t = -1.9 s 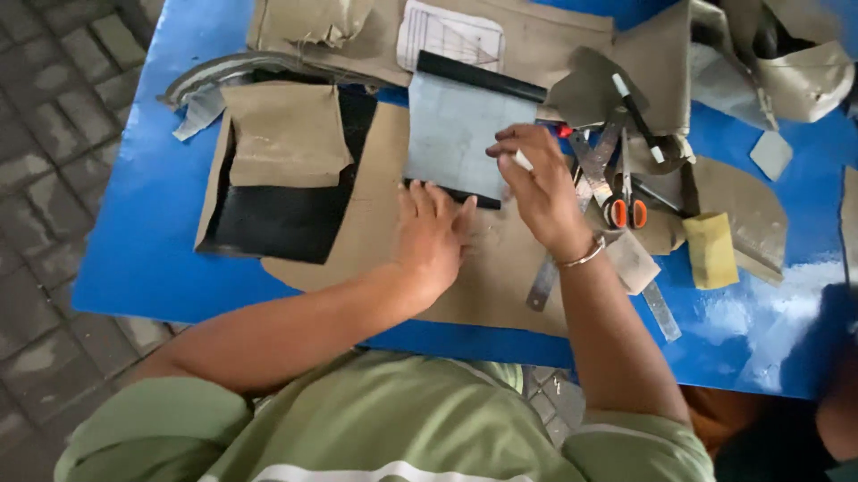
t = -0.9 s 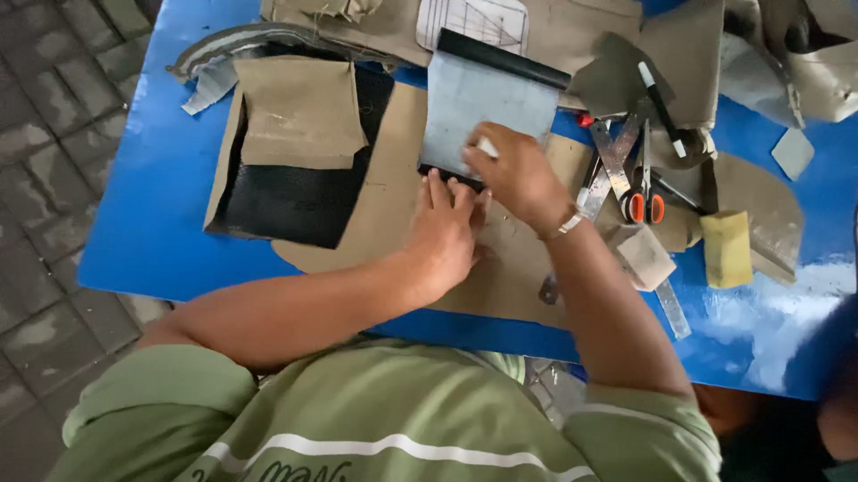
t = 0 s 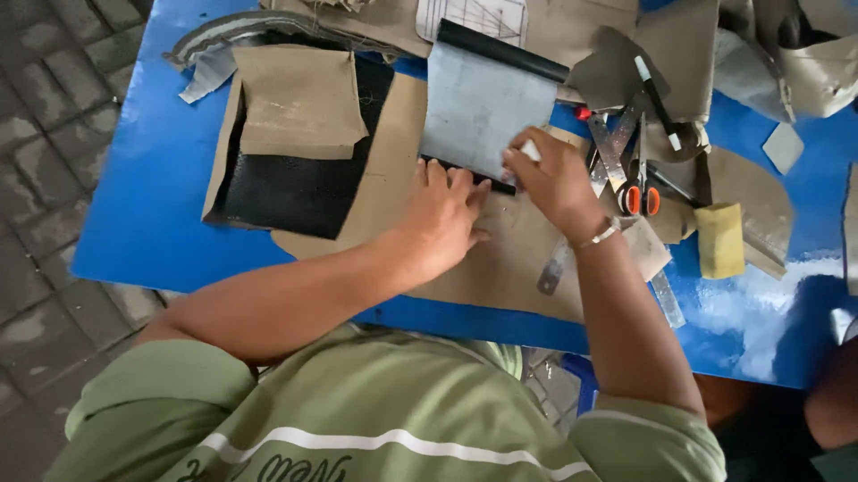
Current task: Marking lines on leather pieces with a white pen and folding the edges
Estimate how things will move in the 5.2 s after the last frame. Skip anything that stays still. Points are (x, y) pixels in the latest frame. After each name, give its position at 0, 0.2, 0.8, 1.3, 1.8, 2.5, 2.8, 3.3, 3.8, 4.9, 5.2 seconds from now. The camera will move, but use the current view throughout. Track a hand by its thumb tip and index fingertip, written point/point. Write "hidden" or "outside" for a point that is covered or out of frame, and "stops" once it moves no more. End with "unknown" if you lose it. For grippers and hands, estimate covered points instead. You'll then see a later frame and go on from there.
white pen with red label: (521, 158) (536, 157) (499, 185) (502, 190) (496, 195) (499, 190) (500, 188) (500, 184) (499, 183) (442, 123) (473, 133)
left hand: (488, 237)/(484, 185) (467, 220)/(474, 181) (440, 180)/(439, 171) (445, 186)/(434, 176) (440, 179)/(428, 182) (447, 166)/(442, 171) (442, 173)/(442, 180) (438, 163)/(435, 174) (459, 185)/(457, 181) (469, 226)/(461, 191) (477, 247)/(467, 193)
right hand: (504, 152)/(509, 151) (520, 158)/(530, 158) (487, 197)/(493, 173) (492, 196)/(493, 183) (490, 198)/(491, 190) (498, 184)/(493, 183) (498, 183)/(492, 181) (494, 181)/(497, 178) (496, 179)/(498, 177) (437, 105)/(430, 114) (464, 123)/(461, 131)

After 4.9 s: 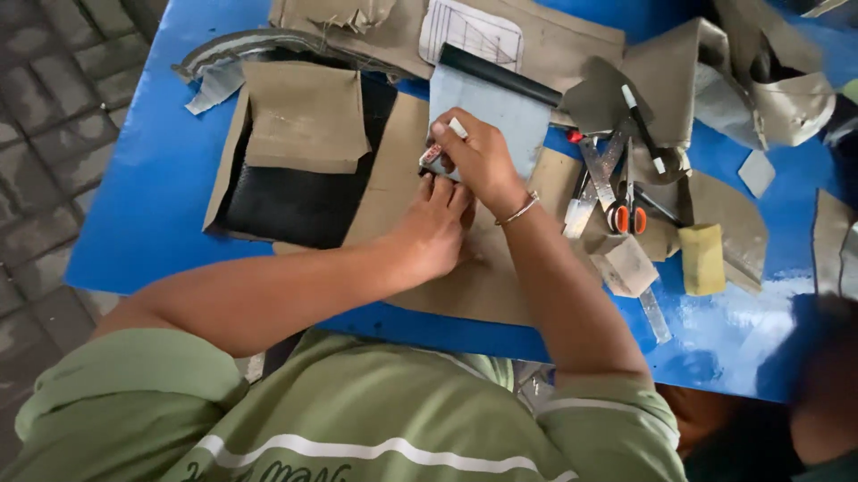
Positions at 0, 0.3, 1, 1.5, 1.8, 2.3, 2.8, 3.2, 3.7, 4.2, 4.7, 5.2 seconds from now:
white pen with red label: (444, 142) (473, 153) (485, 159) (515, 176) (540, 183) (502, 201) hidden hidden hidden hidden (535, 141) (457, 137)
left hand: (467, 242)/(459, 208) (475, 262)/(465, 209) (473, 260)/(459, 213) (477, 259)/(478, 195) (473, 248)/(475, 198) (448, 186)/(444, 191) (444, 176)/(435, 184) (451, 173)/(436, 183) (419, 169)/(431, 181) (444, 183)/(462, 182) (485, 232)/(471, 190) (463, 237)/(454, 194)
right hand: (439, 125)/(431, 133) (465, 143)/(462, 150) (468, 152)/(472, 156) (500, 169)/(504, 168) (526, 177)/(531, 177) (494, 203)/(499, 194) (495, 205)/(498, 202) (506, 197)/(501, 202) (506, 193)/(505, 191) (508, 185)/(504, 185) (519, 127)/(513, 135) (454, 114)/(449, 125)

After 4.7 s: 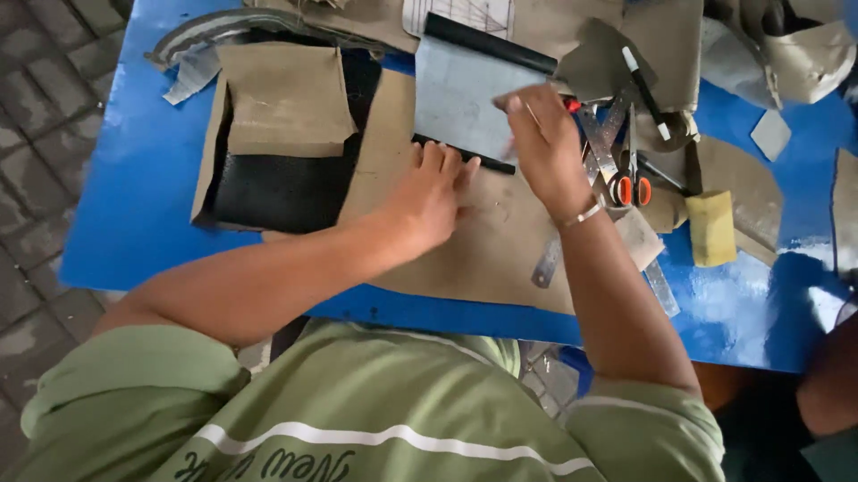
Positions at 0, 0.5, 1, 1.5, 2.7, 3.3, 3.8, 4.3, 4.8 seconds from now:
black leather piece with gray backing: (477, 94) (481, 93) (481, 93) (484, 95) (484, 94) (481, 113) stops
white pen with red label: (527, 112) (446, 113) (477, 134) (506, 135) hidden (498, 174) (503, 164) (517, 144) (429, 117)
left hand: (480, 211)/(465, 169) (458, 218)/(448, 174) (453, 190)/(447, 164) (458, 207)/(455, 169) (441, 148)/(438, 160) (433, 155)/(435, 163) (459, 174)/(458, 164) (464, 193)/(460, 162) (453, 208)/(457, 161)
right hand: (509, 99)/(504, 108) (441, 88)/(437, 100) (469, 116)/(466, 122) (487, 121)/(493, 125) (494, 173)/(498, 160) (492, 176)/(499, 173) (499, 166)/(497, 160) (505, 129)/(501, 134) (420, 108)/(423, 117)

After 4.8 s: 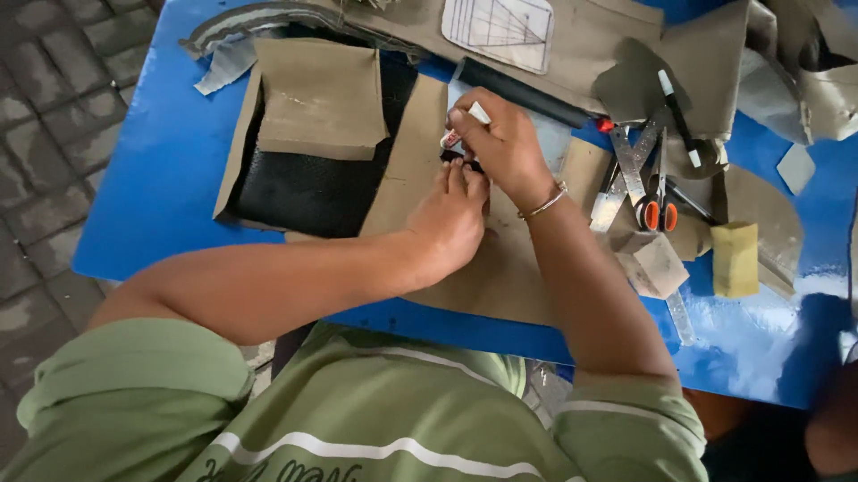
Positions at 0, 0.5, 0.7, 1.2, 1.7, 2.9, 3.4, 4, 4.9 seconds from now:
white pen with red label: (465, 126) (546, 160) (488, 135) (547, 164) hidden (567, 155) (476, 121) (569, 169) (566, 162)
left hand: (475, 218)/(484, 171) (485, 231)/(487, 177) (480, 220)/(482, 178) (490, 231)/(486, 179) (470, 168)/(470, 172) (489, 206)/(495, 176) (482, 211)/(482, 183) (496, 231)/(495, 177) (481, 213)/(486, 182)
right hand: (457, 115)/(459, 125) (527, 154)/(529, 153) (469, 128)/(473, 128) (530, 158)/(532, 156) (519, 193)/(528, 173) (556, 153)/(548, 146) (465, 108)/(460, 114) (555, 154)/(548, 161) (550, 161)/(560, 163)

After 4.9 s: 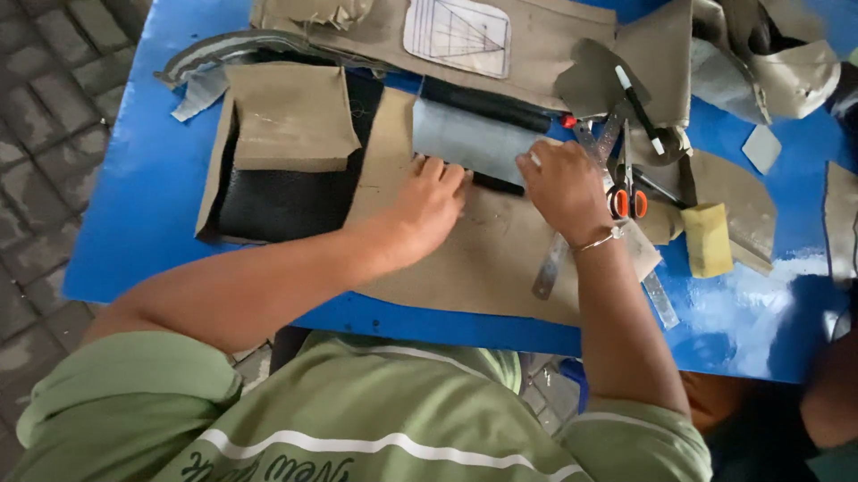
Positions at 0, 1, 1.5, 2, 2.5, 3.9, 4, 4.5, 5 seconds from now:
black leather piece with gray backing: (479, 135) (474, 144) (474, 145) (476, 145) (470, 144) (475, 144) (477, 143) (479, 153) (470, 151)
white pen with red label: (534, 159) (511, 189) (540, 161) (473, 135) (528, 160) hidden hidden hidden hidden
left hand: (458, 215)/(460, 185) (441, 168)/(443, 175) (466, 203)/(457, 185) (461, 197)/(451, 192) (461, 225)/(460, 183) (445, 177)/(455, 174) (442, 177)/(455, 171) (432, 170)/(451, 167) (466, 214)/(463, 194)
right hand: (518, 159)/(529, 161) (500, 196)/(506, 186) (524, 154)/(522, 152) (455, 126)/(461, 126) (511, 146)/(516, 144) (501, 193)/(502, 171) (501, 191)/(503, 174) (505, 192)/(504, 183) (520, 170)/(517, 155)

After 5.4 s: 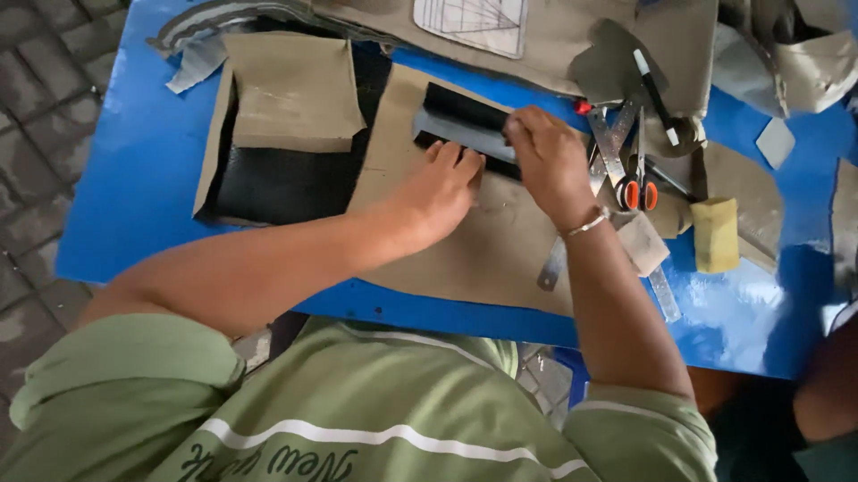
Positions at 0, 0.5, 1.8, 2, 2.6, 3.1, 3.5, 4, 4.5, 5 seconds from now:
white pen with red label: (511, 133) (476, 117) (526, 154) hidden hidden hidden hidden hidden (536, 133) (458, 110)
left hand: (477, 198)/(471, 176) (472, 207)/(469, 184) (461, 185)/(472, 167) (453, 174)/(470, 170) (450, 170)/(466, 166) (447, 169)/(451, 171) (444, 165)/(449, 167) (468, 178)/(469, 168) (471, 199)/(474, 168) (452, 195)/(473, 170)
right hand: (506, 127)/(502, 128) (473, 107)/(474, 112) (525, 142)/(523, 141) (521, 144)/(519, 145) (502, 189)/(515, 166) (504, 183)/(513, 176) (502, 190)/(508, 172) (519, 166)/(514, 134) (533, 116)/(518, 122) (455, 94)/(449, 108)

